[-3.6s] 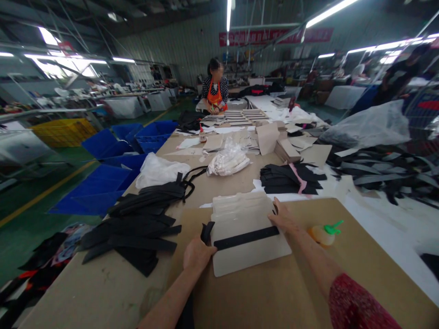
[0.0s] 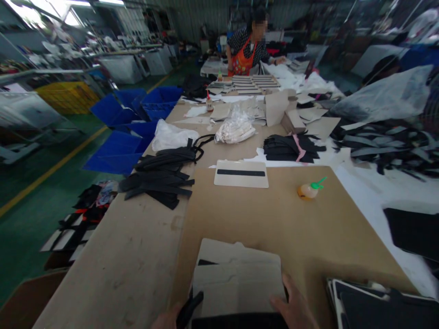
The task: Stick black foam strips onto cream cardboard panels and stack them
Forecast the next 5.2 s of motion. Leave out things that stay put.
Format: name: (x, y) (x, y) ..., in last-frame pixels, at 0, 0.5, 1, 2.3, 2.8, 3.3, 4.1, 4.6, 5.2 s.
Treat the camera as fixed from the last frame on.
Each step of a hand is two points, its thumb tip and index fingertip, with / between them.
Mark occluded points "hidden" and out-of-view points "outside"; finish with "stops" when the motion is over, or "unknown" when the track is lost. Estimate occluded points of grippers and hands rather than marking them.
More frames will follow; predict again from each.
bunch of black foam strips: (213, 195) (212, 192) (218, 197) hidden outside outside outside outside outside
cream cardboard panel with black strip: (238, 318) hidden hidden hidden outside outside stops
cream cardboard panel with black strip: (241, 174) (240, 175) (240, 183) (244, 222) stops
right hand: (275, 297)/(273, 275) (260, 185)/(266, 178) (260, 193)/(257, 191) unknown

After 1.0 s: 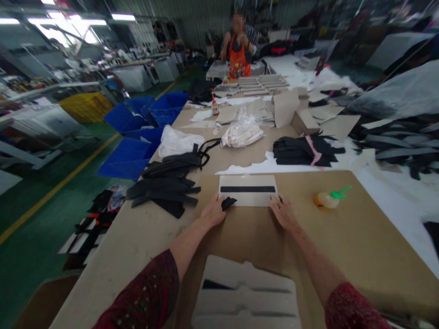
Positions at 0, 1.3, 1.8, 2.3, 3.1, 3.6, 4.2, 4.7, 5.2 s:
bunch of black foam strips: (225, 207) hidden outside outside outside outside outside outside outside
cream cardboard panel with black strip: (248, 190) (254, 236) stops

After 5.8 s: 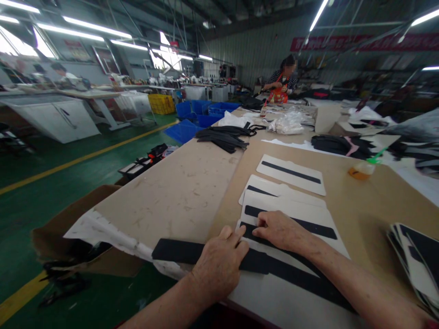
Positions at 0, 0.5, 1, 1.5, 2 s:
bunch of black foam strips: (208, 256) (210, 255) (203, 253) (202, 253) (197, 251)
black foam strip: (288, 251) (288, 245) (288, 244) (287, 242) (284, 241)
left hand: (236, 261)/(243, 251) (233, 261)/(241, 252) (228, 257)/(241, 251) stops
right hand: (256, 231)/(261, 233) (305, 248)/(299, 240) (338, 258)/(339, 261) (338, 252)/(340, 256) (338, 254)/(338, 252)

